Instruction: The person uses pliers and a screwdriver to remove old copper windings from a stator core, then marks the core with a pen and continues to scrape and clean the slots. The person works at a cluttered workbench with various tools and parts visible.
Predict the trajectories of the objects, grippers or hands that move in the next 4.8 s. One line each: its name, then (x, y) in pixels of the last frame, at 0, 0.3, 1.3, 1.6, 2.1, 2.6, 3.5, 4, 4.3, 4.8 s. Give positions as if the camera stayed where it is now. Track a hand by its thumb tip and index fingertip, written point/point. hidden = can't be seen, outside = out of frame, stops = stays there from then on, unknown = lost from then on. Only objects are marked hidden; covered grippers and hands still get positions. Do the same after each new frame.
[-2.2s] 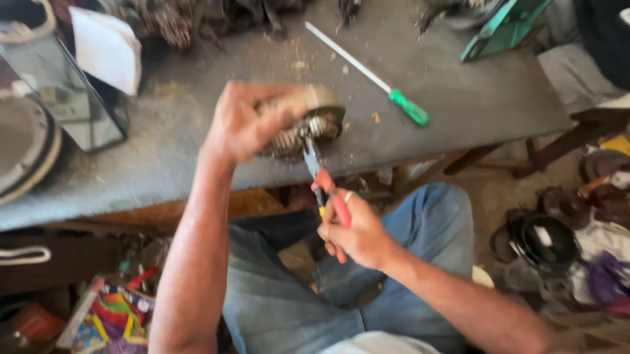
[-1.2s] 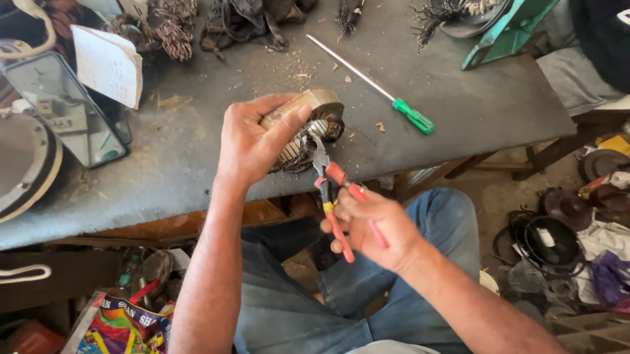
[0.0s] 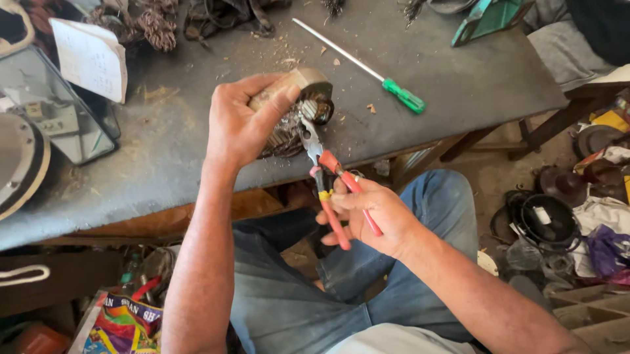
metal stator core with copper windings: (291, 110) (290, 110) (303, 101) (291, 111) (288, 106) (305, 113) (292, 115) (294, 111) (290, 104) (280, 102)
red-handled pliers: (326, 172) (319, 167) (318, 153) (319, 170) (312, 157) (322, 163) (316, 158) (302, 153) (311, 154) (297, 155)
left hand: (294, 92)/(288, 77) (294, 91)/(287, 77) (302, 107)/(294, 88) (292, 100)/(288, 85) (289, 92)/(284, 77) (303, 110)/(295, 92) (293, 109)/(288, 96) (290, 90)/(285, 82) (288, 95)/(284, 83) (273, 77)/(270, 74)
right hand: (337, 203)/(336, 192) (335, 202)/(333, 188) (333, 192)/(327, 172) (331, 196)/(335, 191) (319, 196)/(325, 188) (323, 192)/(316, 172) (335, 156)/(312, 141) (309, 190)/(313, 170) (322, 171)/(327, 172) (315, 198)/(312, 181)

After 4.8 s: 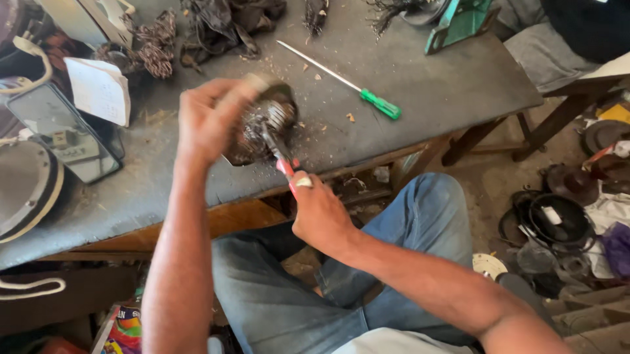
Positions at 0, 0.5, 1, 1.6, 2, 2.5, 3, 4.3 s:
metal stator core with copper windings: (260, 118) (264, 123) (267, 125) (257, 128) (261, 133) (261, 136) (263, 139) (248, 121)
red-handled pliers: (285, 165) (297, 171) (297, 182) (336, 198) (388, 79) stops
left hand: (250, 97)/(251, 95) (261, 114)/(260, 101) (257, 103)/(255, 98) (250, 117)/(256, 98) (261, 129)/(252, 104) (266, 138)/(256, 121) (265, 144)/(259, 120) (250, 98)/(238, 89)
right hand: (304, 204)/(300, 188) (310, 189)/(313, 188) (300, 205)/(300, 195) (356, 238)/(337, 208) (366, 138)/(368, 115) (272, 158)/(273, 149) (287, 165)/(286, 159) (373, 115)/(366, 96)

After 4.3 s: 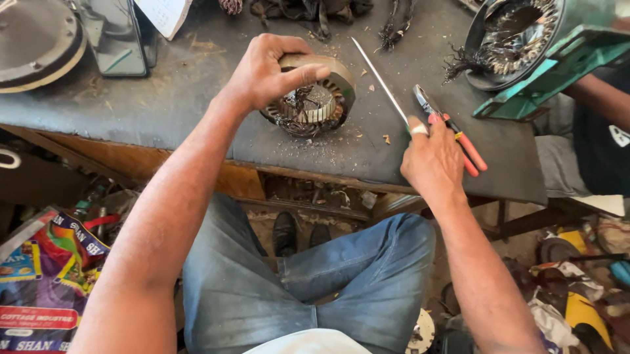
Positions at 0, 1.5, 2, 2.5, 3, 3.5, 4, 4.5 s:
metal stator core with copper windings: (308, 95) (312, 98) (316, 97) (327, 88) (323, 88) (329, 98) (322, 96) (304, 79)
green-handled screwdriver: (394, 102) (412, 206) (435, 179) (471, 122) (453, 140) (415, 191) (406, 210) (345, 204)
left hand: (326, 75)/(313, 60) (334, 82)/(320, 60) (336, 80)/(323, 60) (340, 76)/(325, 61) (336, 70)/(323, 61) (342, 85)/(329, 69) (338, 73)/(324, 60) (306, 30)/(300, 51)
right hand: (415, 148)/(416, 127) (448, 244)/(447, 221) (481, 209)/(471, 186) (488, 112)/(466, 109) (504, 135)/(484, 133) (461, 218)/(451, 202) (444, 251)/(435, 232) (350, 247)/(351, 231)

